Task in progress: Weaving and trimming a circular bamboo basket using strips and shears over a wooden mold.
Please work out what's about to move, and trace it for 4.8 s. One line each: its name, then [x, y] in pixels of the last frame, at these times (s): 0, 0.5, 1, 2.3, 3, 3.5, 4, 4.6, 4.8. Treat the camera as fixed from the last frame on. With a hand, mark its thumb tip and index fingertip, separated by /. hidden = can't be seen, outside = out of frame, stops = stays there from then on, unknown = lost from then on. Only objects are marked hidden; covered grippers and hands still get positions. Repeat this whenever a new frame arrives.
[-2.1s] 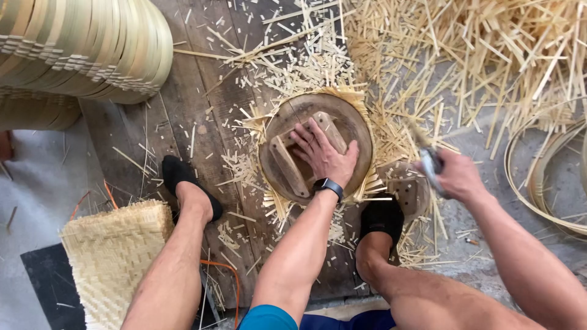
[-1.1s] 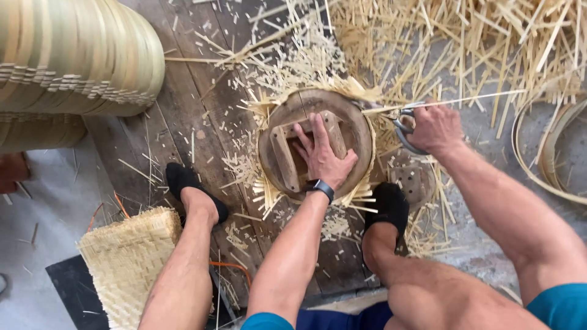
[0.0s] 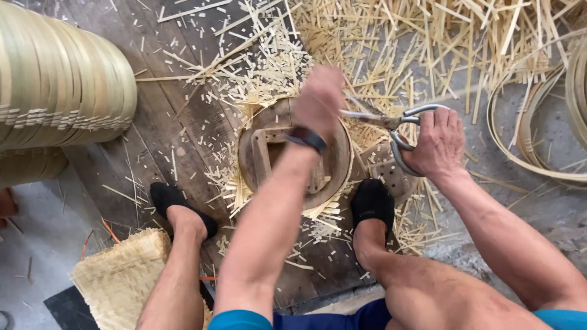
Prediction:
large metal shears: [393, 125] [391, 133] [373, 156] [384, 118] [370, 115] [359, 103] [359, 108] [367, 106] [347, 105]
left hand: [334, 76]/[336, 79] [345, 145]/[313, 135] [376, 186]/[373, 144] [333, 164]/[300, 132] [332, 174]/[316, 132] [319, 184]/[317, 140] [336, 153]/[294, 135] [335, 171]/[306, 137] [334, 175]/[305, 139]
right hand: [399, 136]/[424, 118] [392, 147]/[413, 131] [381, 149]/[398, 145] [385, 132]/[403, 113] [377, 133]/[399, 123] [375, 107]/[389, 96] [369, 112]/[384, 98] [384, 110]/[397, 105] [363, 113]/[374, 88]

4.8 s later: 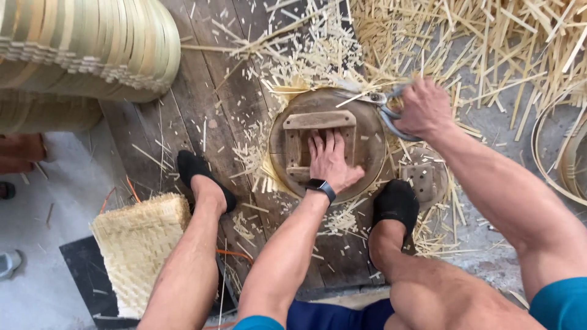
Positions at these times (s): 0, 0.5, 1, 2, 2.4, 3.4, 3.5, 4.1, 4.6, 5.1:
large metal shears: [382, 101] [383, 101] [384, 107] [394, 109] [389, 107] [399, 112] [397, 111] [374, 98] [380, 95] [454, 83]
round wooden mold: [327, 144] [326, 145] [323, 147] [315, 145] [312, 143] [321, 145] [320, 147] [323, 143] stops
round woven bamboo basket: [327, 144] [326, 145] [323, 147] [315, 145] [312, 143] [321, 145] [320, 147] [323, 143] stops
left hand: [358, 169]/[334, 129] [343, 181]/[338, 136] [363, 132]/[309, 114] [351, 177]/[340, 121] [341, 168]/[330, 129] [367, 172]/[339, 128] [367, 175]/[339, 130] [357, 187]/[344, 135] [343, 194]/[347, 142] [340, 90]/[333, 101]
right hand: [397, 111]/[413, 87] [405, 107]/[417, 93] [403, 118]/[413, 93] [405, 122]/[425, 119] [408, 109]/[422, 108] [414, 119]/[429, 115] [402, 123]/[426, 114] [388, 110]/[411, 94] [394, 106]/[416, 89] [461, 110]/[489, 94]

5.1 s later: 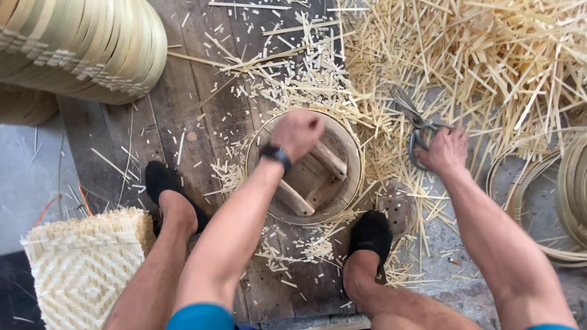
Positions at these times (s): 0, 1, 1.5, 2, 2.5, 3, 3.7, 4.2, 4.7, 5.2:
round wooden mold: [305, 167] [306, 165] [309, 164] [304, 162] [299, 172] [355, 196] [337, 178] [312, 173] stops
round woven bamboo basket: [305, 167] [306, 165] [309, 164] [305, 161] [301, 169] [342, 163] [278, 159] [298, 152] outside outside
left hand: [323, 120]/[315, 129] [268, 133]/[259, 133] [256, 171]/[254, 173] [281, 217]/[276, 210] [280, 204]/[277, 203] [336, 219]/[308, 175] [210, 128]/[214, 132] [337, 205]/[340, 184] [5, 23]/[38, 8] outside
right hand: [421, 148]/[443, 137] [356, 181]/[357, 181] [354, 187]/[357, 186] [353, 185]/[355, 183] [347, 180]/[362, 166] [398, 158]/[357, 138] [370, 177]/[341, 179] [363, 207]/[365, 208] stops

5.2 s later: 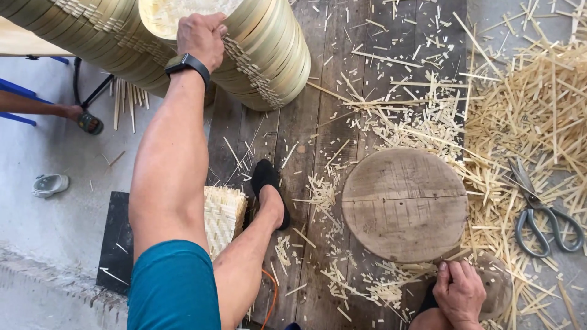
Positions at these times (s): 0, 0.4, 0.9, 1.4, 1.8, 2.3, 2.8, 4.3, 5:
square woven bamboo mat: [220, 222] [220, 222] [185, 239] [259, 183] [423, 209] [408, 201] [449, 212] [409, 201] [409, 201]
left hand: [219, 25]/[226, 13] [231, 51]/[205, 13] [215, 243]/[210, 232] [227, 211]/[228, 198] [413, 289]/[424, 264] [344, 193]/[338, 193] [420, 263]/[424, 261] [329, 171]/[309, 157] [335, 172]/[320, 157]
right hand: [443, 265]/[445, 269] [446, 266]/[449, 271] [441, 264]/[443, 266] [453, 257]/[452, 259] [475, 228]/[475, 228] [458, 223]/[495, 210] [403, 236]/[406, 220] outside outside

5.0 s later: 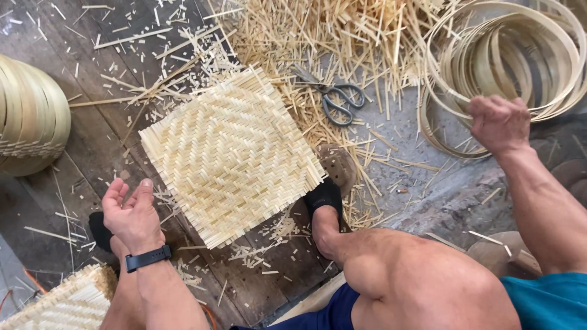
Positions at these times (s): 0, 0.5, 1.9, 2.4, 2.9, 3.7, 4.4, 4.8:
thin bamboo hoop: [506, 60] [547, 9] [110, 177] [167, 177] [198, 168] [229, 157] [235, 163] [231, 163]
left hand: [147, 184]/[121, 181] [141, 186]/[121, 181] [88, 174]/[117, 184] [98, 172]/[125, 197] [139, 192]/[142, 180] [192, 191]/[184, 187] [196, 192]/[190, 189] [191, 194]/[187, 192]
right hand: [475, 103]/[477, 114] [535, 66]/[532, 73] [213, 7]/[228, 31] [273, 47]/[279, 76] [265, 102]/[267, 96] [285, 121]/[286, 120] [286, 120]/[284, 118] [281, 124]/[284, 120]

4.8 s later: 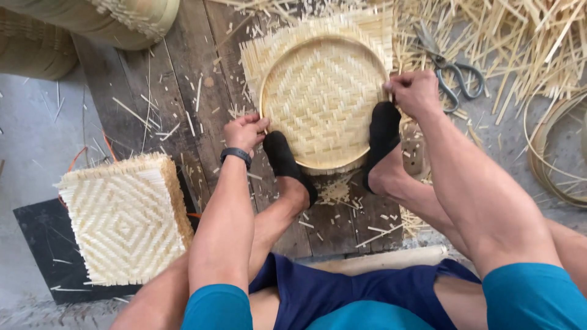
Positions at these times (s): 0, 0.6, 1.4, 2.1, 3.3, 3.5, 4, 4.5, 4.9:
round wooden mold: hidden hidden hidden hidden hidden hidden [322, 88] [339, 98] [337, 94]
square woven bamboo mat: [323, 99] [330, 76] [323, 76] [323, 85] [329, 71] [329, 71] [322, 64] [339, 98] [337, 94]
thin bamboo hoop: [326, 103] [330, 84] [323, 79] [322, 86] [328, 73] [328, 73] [320, 70] [339, 98] [337, 94]
left hand: [265, 118]/[261, 115] [312, 27]/[315, 29] [313, 31]/[304, 49] [303, 31]/[291, 48] [233, 77]/[240, 87] [244, 81]/[250, 96] [208, 77]/[229, 68] [302, 74]/[261, 64] [357, 81]/[305, 61]
right hand: [387, 82]/[392, 79] [311, 153]/[304, 123] [333, 15]/[338, 26] [359, 33]/[361, 59] unknown

